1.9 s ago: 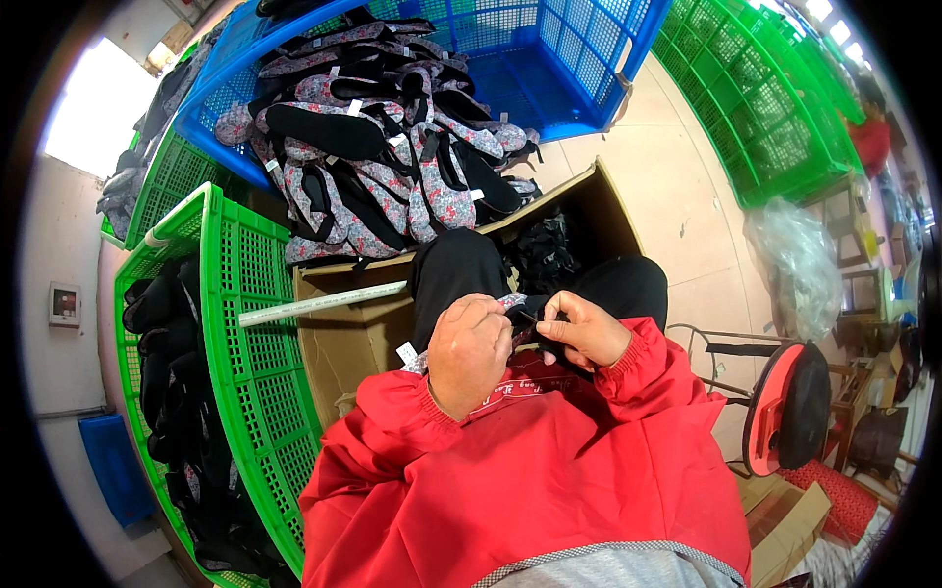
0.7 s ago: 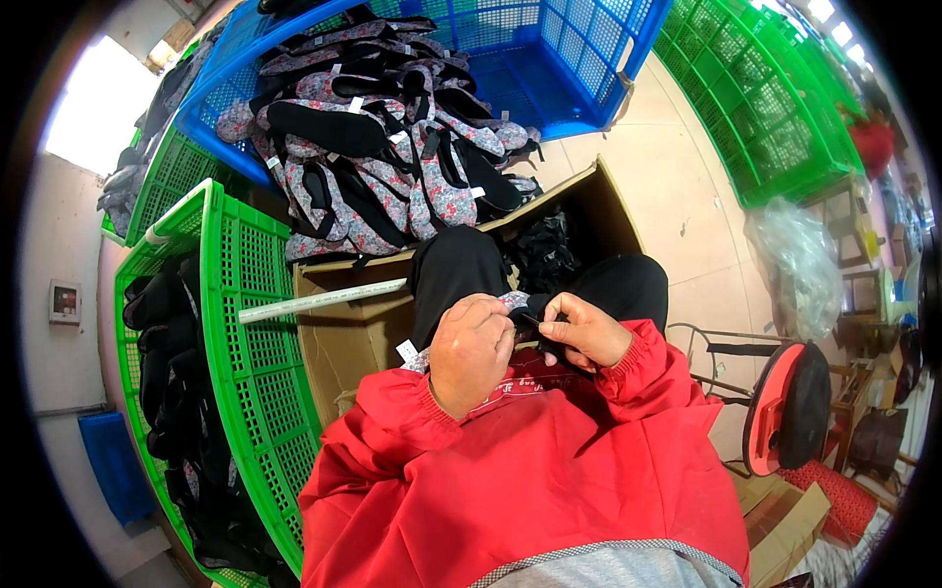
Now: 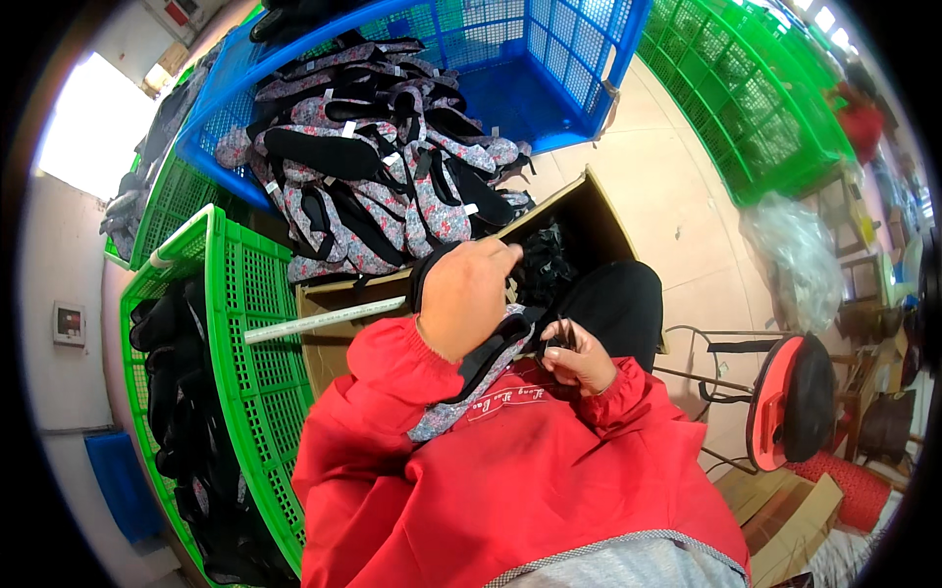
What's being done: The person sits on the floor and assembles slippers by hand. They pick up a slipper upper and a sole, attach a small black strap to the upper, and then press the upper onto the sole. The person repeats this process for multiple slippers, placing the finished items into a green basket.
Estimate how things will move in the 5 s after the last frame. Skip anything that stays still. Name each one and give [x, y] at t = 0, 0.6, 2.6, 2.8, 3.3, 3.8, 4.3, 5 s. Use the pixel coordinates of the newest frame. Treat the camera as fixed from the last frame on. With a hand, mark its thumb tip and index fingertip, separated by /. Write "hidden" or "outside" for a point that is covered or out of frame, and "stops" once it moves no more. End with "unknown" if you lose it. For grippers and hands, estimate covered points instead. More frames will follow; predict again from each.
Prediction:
small black thread snips: [565, 334] [559, 311] [529, 317] [530, 312] [528, 308] [532, 307] [531, 300] [539, 307]
left hand: [506, 276]/[510, 267] [495, 314]/[500, 315] [521, 296]/[528, 300] [523, 298]/[527, 302] [530, 293]/[522, 301] [530, 293]/[525, 301] [533, 280]/[531, 286] [524, 306]/[513, 304]
right hand: [550, 348]/[543, 335] [536, 317]/[532, 317] [533, 324]/[530, 325] [532, 318]/[530, 321] [529, 312]/[531, 317] [528, 312]/[534, 316] [538, 302]/[539, 310] [555, 313]/[551, 318]

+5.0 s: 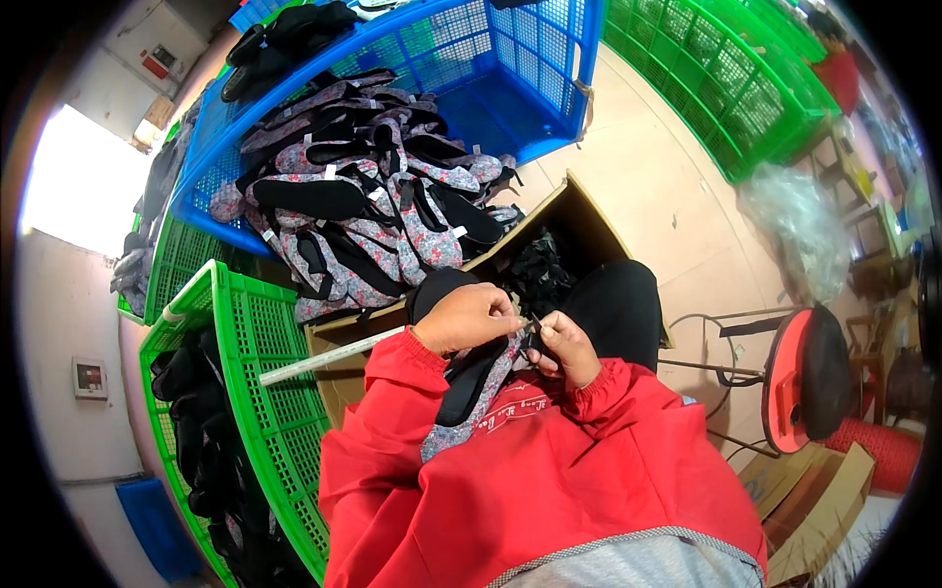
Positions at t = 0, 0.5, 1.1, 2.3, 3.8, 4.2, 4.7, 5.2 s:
small black thread snips: [530, 322] [525, 321] [526, 318] [506, 306] [511, 313] [512, 312] [541, 355] [531, 345]
left hand: [515, 322]/[504, 322] [505, 311]/[498, 314] [480, 306]/[480, 304] [492, 320]/[493, 324] [498, 312]/[495, 314] [499, 304]/[496, 310] [501, 331]/[501, 323] [503, 335]/[503, 326]
right hand: [545, 326]/[543, 331] [536, 330]/[535, 333] [541, 322]/[540, 328] [502, 310]/[505, 312] [519, 324]/[521, 329] [521, 323]/[519, 328] [563, 353]/[548, 349] [546, 346]/[530, 343]

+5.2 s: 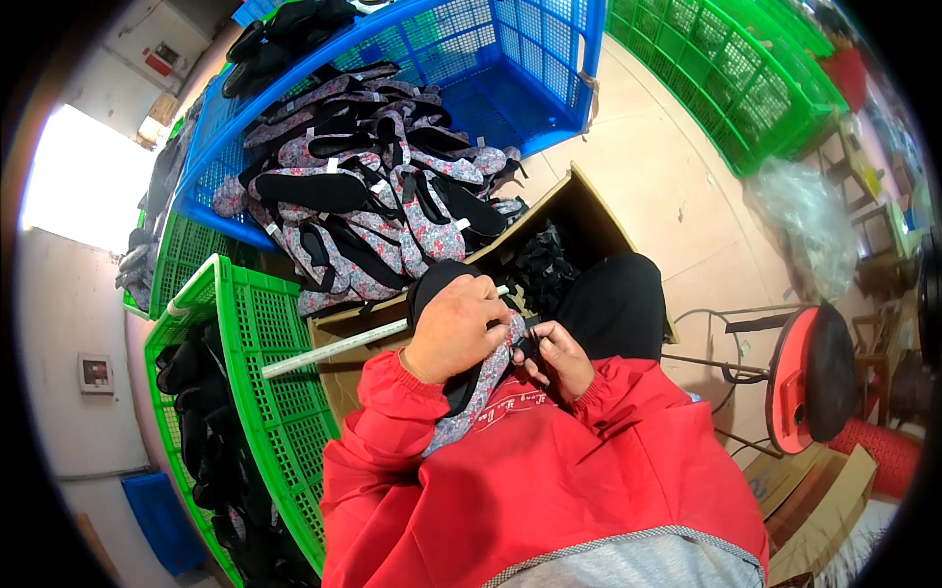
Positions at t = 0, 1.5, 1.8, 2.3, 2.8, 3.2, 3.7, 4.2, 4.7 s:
floral and black fabric slipper: [475, 382] [460, 375] [471, 376] [485, 373] [488, 370] [490, 367] [490, 360] [492, 361] [499, 355]
small black thread snips: [531, 338] [504, 318] [508, 318] [504, 323] [505, 323] [506, 324] [530, 309] [514, 323] [578, 282]
left hand: [503, 328]/[503, 319] [466, 320]/[488, 300] [478, 316]/[487, 306] [486, 316]/[490, 307] [487, 317]/[489, 307] [489, 317]/[491, 308] [487, 317]/[480, 298] [483, 326]/[473, 325] [487, 336]/[482, 334]
right hand: [546, 340]/[531, 337] [513, 319]/[505, 310] [517, 320]/[509, 312] [507, 336]/[509, 325] [507, 333]/[507, 326] [508, 332]/[508, 326] [536, 300]/[534, 299] [507, 321]/[507, 317] [559, 284]/[561, 270]

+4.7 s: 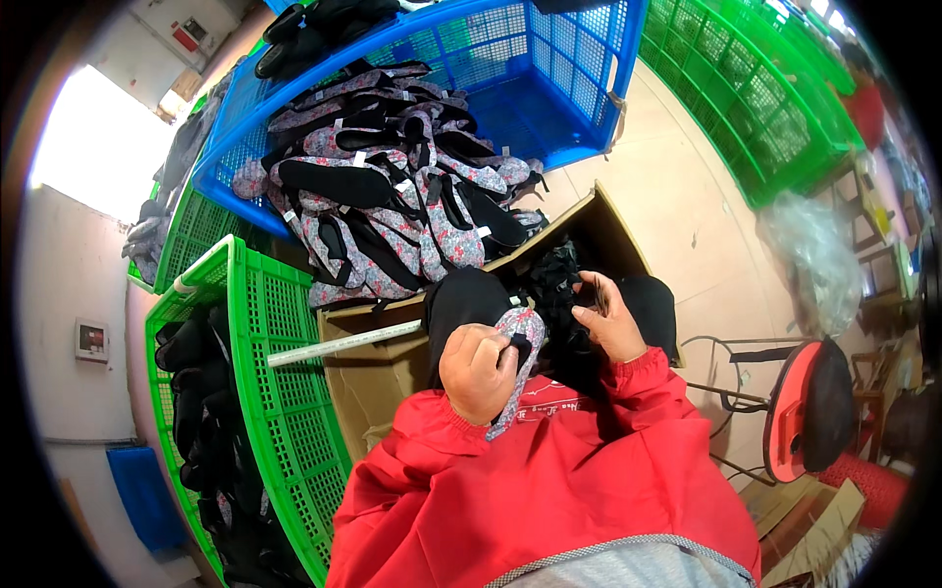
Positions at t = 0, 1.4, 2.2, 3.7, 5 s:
small black thread snips: [598, 300] [539, 339] [536, 335] [538, 333] [556, 312]
left hand: [507, 345]/[504, 343] [522, 352]/[525, 349] [526, 350]/[523, 352] [525, 350]/[526, 349] [511, 348]/[514, 343]
right hand: [579, 301]/[582, 286] [553, 342]/[550, 333] [547, 341]/[549, 329] [548, 332]/[553, 326] [560, 320]/[559, 299]

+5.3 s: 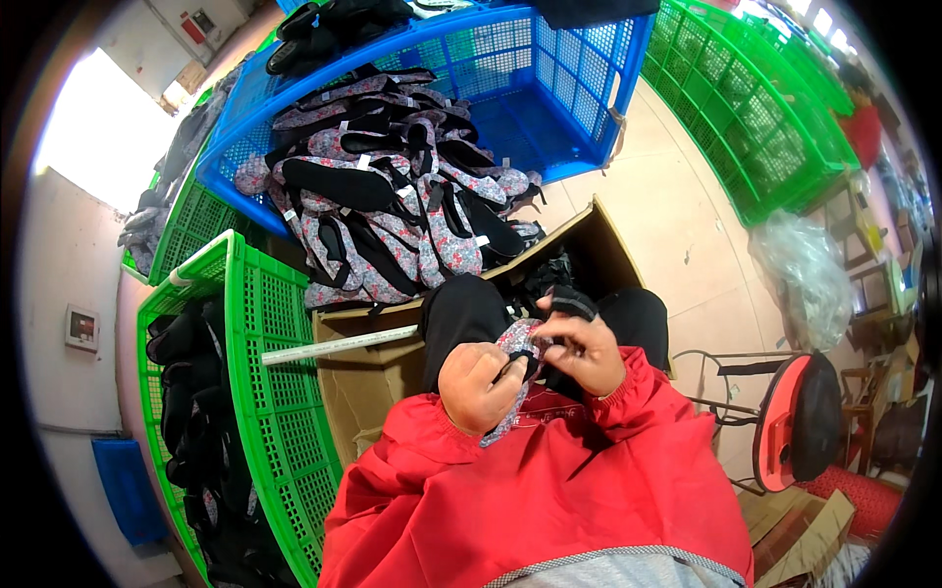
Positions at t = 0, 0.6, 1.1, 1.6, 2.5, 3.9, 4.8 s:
floral and black fabric slipper: [520, 370] [523, 372] [501, 363] [497, 375] [493, 380] [496, 411] [474, 383]
small black thread snips: [568, 307] [588, 289] [529, 322] [515, 297] [503, 312] [521, 339] [526, 360]
left hand: [518, 371]/[521, 364] [519, 379]/[520, 379] [501, 317]/[504, 308] [505, 306]/[504, 297] [473, 325]/[486, 299] [495, 385]/[490, 332] [502, 350]/[496, 335]
right hand: [545, 354]/[540, 333] [590, 290]/[581, 281] [533, 344]/[537, 285] [501, 311]/[509, 274] [508, 313]/[503, 301] [493, 358]/[490, 352] [516, 380]/[525, 378]

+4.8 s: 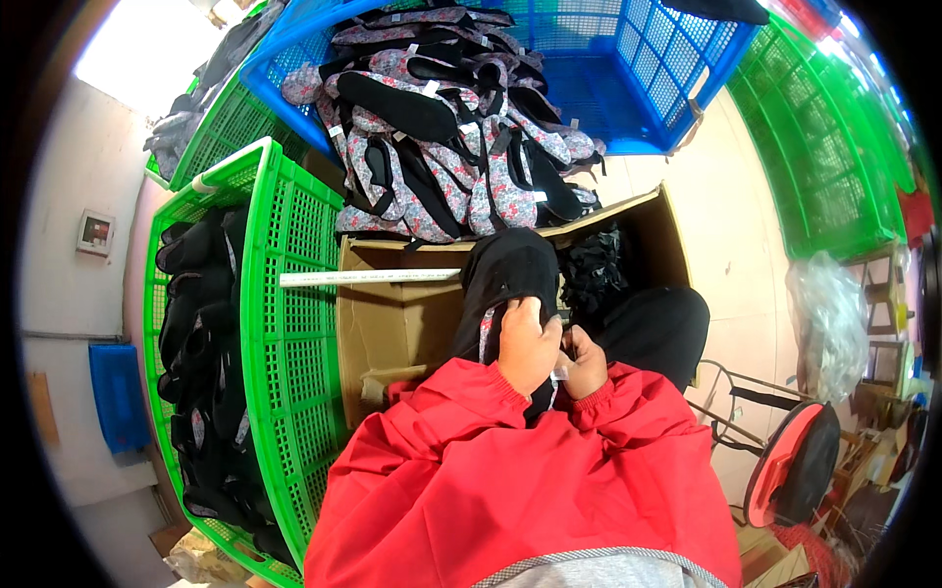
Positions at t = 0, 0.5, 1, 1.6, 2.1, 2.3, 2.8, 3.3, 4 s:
floral and black fabric slipper: [508, 345] [518, 349] [520, 351] [510, 350] [509, 351] [508, 350] [503, 347] [465, 302] [403, 256]
left hand: [547, 317]/[545, 300] [500, 312]/[498, 299] [501, 328]/[500, 323] [456, 327]/[446, 322] [466, 320]/[449, 316] [462, 319]/[448, 313] [471, 330]/[480, 311] [447, 306]/[440, 281] [384, 262]/[395, 253]
right hand: [550, 350]/[560, 351] [545, 354]/[552, 350] [538, 352]/[545, 352] [544, 354]/[558, 355] [546, 354]/[559, 352] [543, 352]/[557, 352] [545, 349]/[550, 341] [560, 359]/[565, 328] [564, 326]/[560, 321]

